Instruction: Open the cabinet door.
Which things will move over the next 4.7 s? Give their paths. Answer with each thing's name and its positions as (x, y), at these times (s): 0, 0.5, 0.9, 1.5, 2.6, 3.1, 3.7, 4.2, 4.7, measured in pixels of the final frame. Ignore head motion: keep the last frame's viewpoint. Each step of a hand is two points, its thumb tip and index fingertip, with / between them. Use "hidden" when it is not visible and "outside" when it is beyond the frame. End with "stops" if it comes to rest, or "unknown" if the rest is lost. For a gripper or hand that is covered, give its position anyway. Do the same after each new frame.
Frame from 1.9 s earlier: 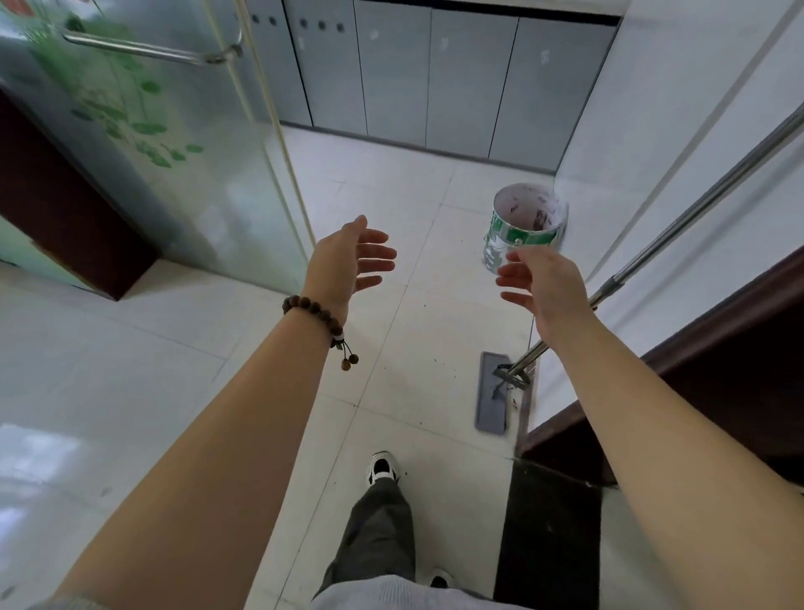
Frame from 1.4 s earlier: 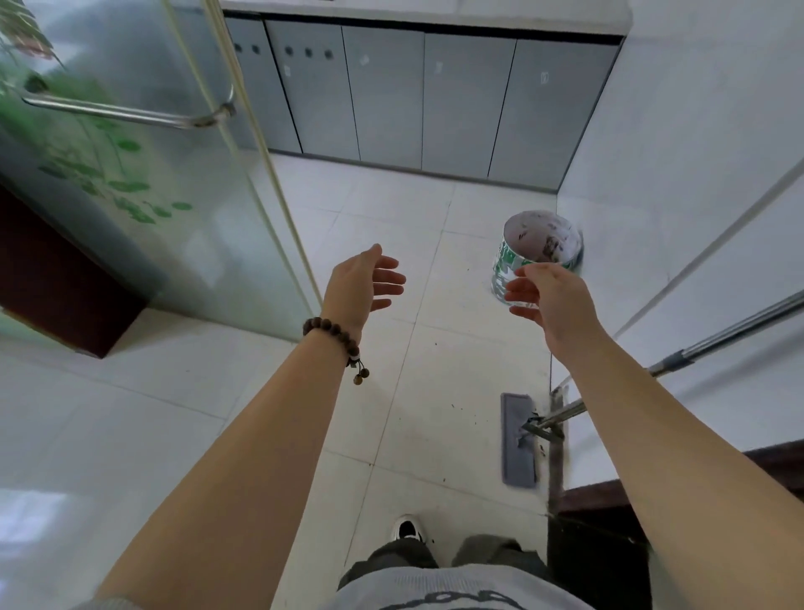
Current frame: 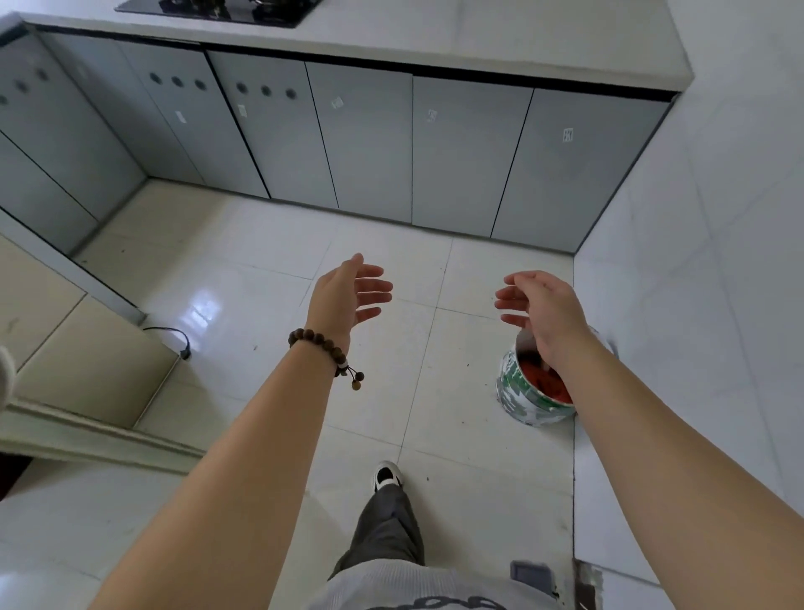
grey cabinet door with black trim: (462, 158) (462, 158) (462, 158) (462, 158) (462, 158) (480, 156) (481, 156) (490, 152) (499, 157)
left hand: (355, 260)/(381, 276) (333, 155)/(355, 171) (356, 111)/(371, 126) (376, 68)/(387, 78) (412, 66)/(419, 70) (410, 71)/(416, 76) (406, 84)/(416, 88) (414, 104)/(424, 107) (463, 128)/(473, 137)
right hand: (518, 282)/(503, 284) (463, 178)/(453, 180) (455, 130)/(446, 131) (451, 88)/(443, 89) (442, 71)/(442, 71) (431, 74)/(435, 78) (429, 88)/(428, 90) (438, 106)/(435, 101) (480, 132)/(475, 125)

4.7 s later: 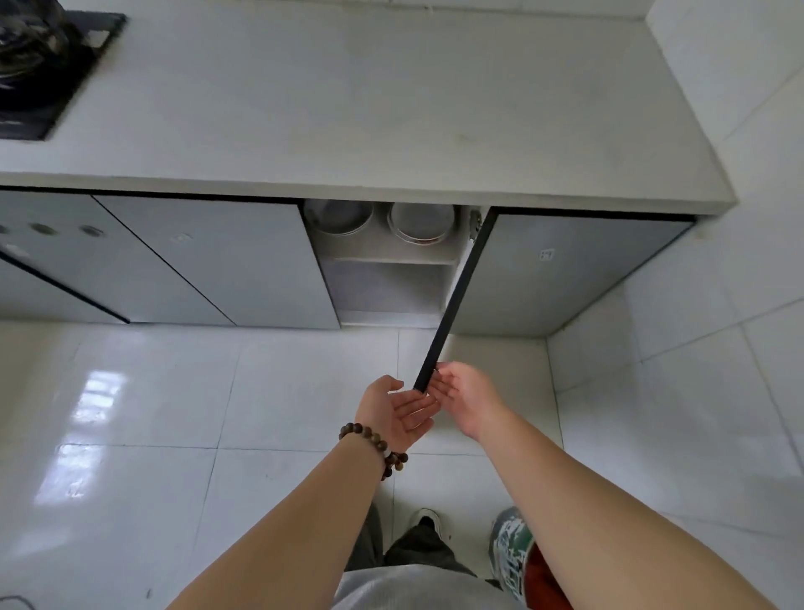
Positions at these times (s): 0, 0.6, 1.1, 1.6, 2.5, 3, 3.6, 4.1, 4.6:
grey cabinet door with black trim: (455, 302) (481, 325) (478, 333) (489, 341) stops
grey cabinet door with black trim: (239, 260) (239, 260) (239, 260) (239, 260) (239, 260) (233, 259) (236, 259) (205, 272) (165, 292)
left hand: (407, 387)/(428, 398) (509, 404)/(527, 424) (428, 358)/(448, 363) (258, 334)/(278, 326) (218, 229)/(232, 229) (258, 213)/(267, 204) (258, 230)/(263, 221) (210, 274)/(229, 273) (109, 338)/(130, 330)
right hand: (439, 377)/(427, 370) (532, 395)/(516, 394) (524, 345)/(509, 350) (368, 305)/(357, 300) (280, 221)/(278, 219) (284, 213)/(288, 200) (294, 229)/(286, 211) (233, 262)/(214, 263) (145, 329)/(128, 327)

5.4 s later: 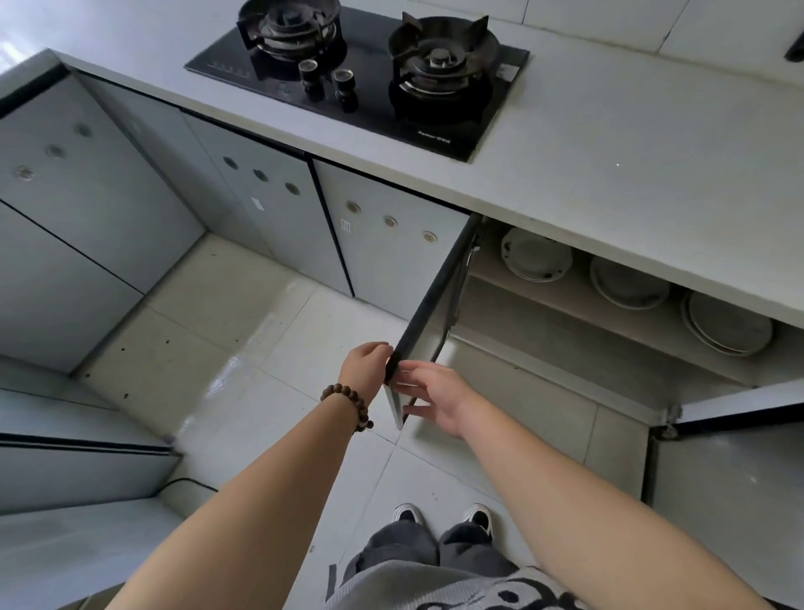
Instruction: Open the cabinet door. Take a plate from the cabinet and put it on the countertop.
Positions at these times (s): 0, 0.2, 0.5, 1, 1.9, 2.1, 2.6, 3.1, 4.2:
stacked scalloped white plates with blue flowers: (536, 254) (536, 254) (536, 254) (536, 254) (536, 254) (536, 254) (536, 254) (538, 257) (553, 302)
left hand: (388, 351)/(392, 353) (398, 341)/(407, 335) (472, 329)/(480, 325) (559, 315)/(568, 310) (544, 294)/(551, 288) (530, 299)/(535, 295) (516, 270)/(518, 263) (510, 249)/(506, 258) (505, 313)/(497, 317)
right hand: (405, 376)/(393, 364) (439, 368)/(432, 359) (557, 350)/(549, 347) (678, 365)/(670, 361) (622, 312)/(615, 307) (596, 311)/(595, 305) (569, 278)/(567, 275) (551, 262)/(560, 257) (579, 324)/(582, 317)

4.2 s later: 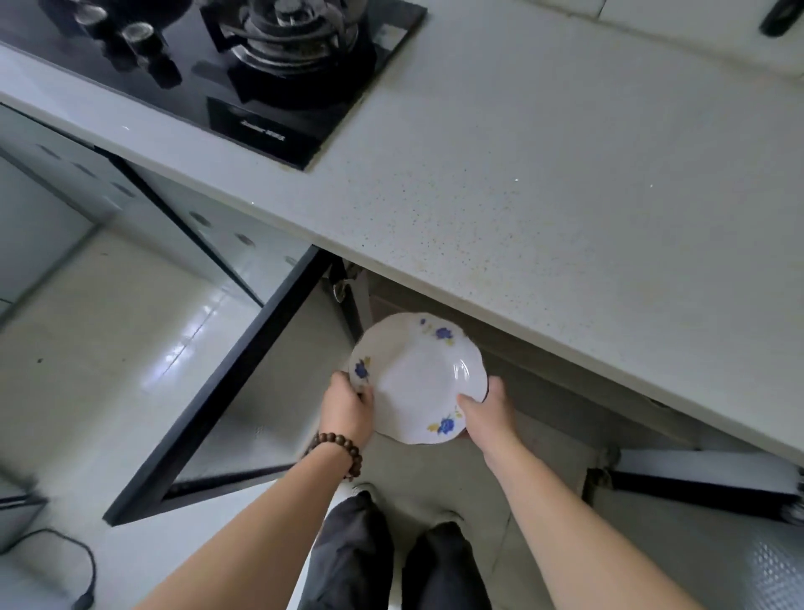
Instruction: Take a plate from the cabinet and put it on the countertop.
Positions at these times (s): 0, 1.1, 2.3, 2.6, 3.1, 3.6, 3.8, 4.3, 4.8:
stacked scalloped white plates with blue flowers: (417, 377) (46, 465) outside outside outside outside outside outside outside
left hand: (364, 381)/(353, 387) outside outside outside outside outside outside outside outside
right hand: (464, 397)/(471, 385) (174, 404)/(183, 373) outside outside outside outside outside outside outside

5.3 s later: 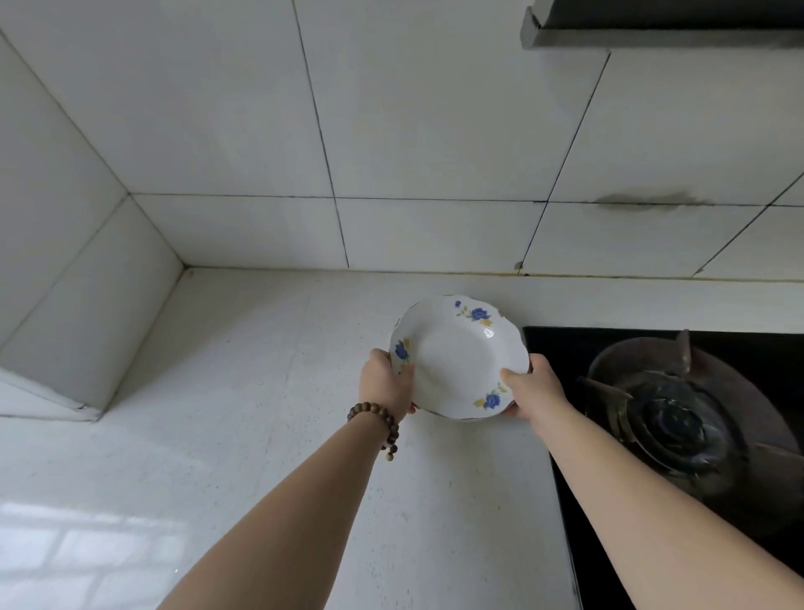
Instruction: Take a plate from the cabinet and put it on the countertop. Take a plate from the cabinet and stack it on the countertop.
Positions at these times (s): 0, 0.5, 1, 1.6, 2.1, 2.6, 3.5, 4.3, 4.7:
left hand: (407, 360)/(396, 364) (404, 360)/(394, 365) (406, 361)/(401, 367) (543, 474)/(552, 471) outside outside unknown
right hand: (501, 372)/(513, 360) (494, 370)/(504, 360) (509, 369)/(516, 370) (753, 554)/(729, 542) outside unknown

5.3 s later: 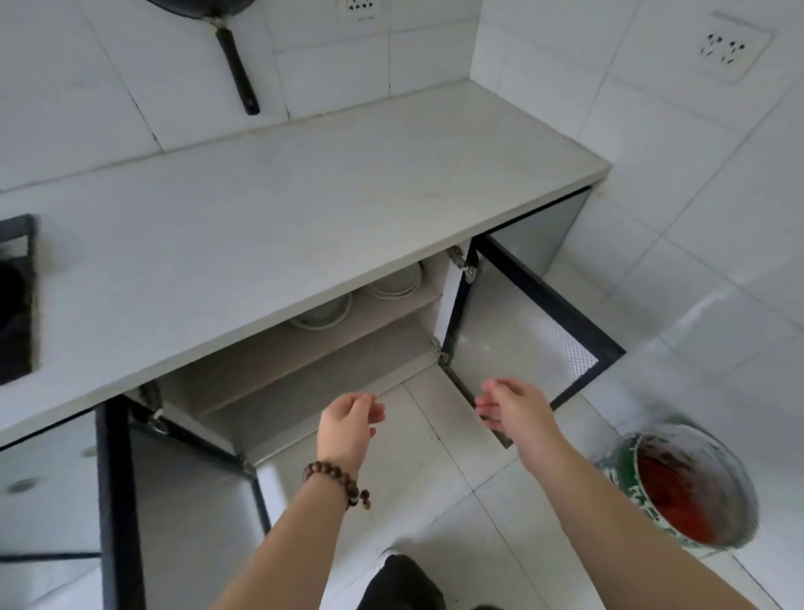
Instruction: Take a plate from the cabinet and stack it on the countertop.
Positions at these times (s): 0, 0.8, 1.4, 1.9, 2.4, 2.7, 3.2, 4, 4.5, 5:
stacked round white plates with pink flowers: (322, 312) (322, 312) (322, 312) (322, 312) (320, 302) (322, 307) (324, 324) (325, 400) (265, 463) outside
left hand: (362, 398)/(377, 400) (321, 350)/(330, 347) (313, 364)/(318, 359) (297, 330)/(299, 328) (297, 319)/(293, 316) (303, 323)/(298, 319) (298, 348)/(297, 341) (309, 453)/(289, 434) (269, 545)/(227, 538) outside
right hand: (489, 387)/(480, 389) (420, 302)/(415, 305) (389, 330)/(384, 333) (361, 302)/(358, 303) (342, 294)/(340, 292) (344, 296)/(342, 295) (349, 310)/(347, 311) (360, 372)/(359, 375) (294, 406)/(291, 410) outside

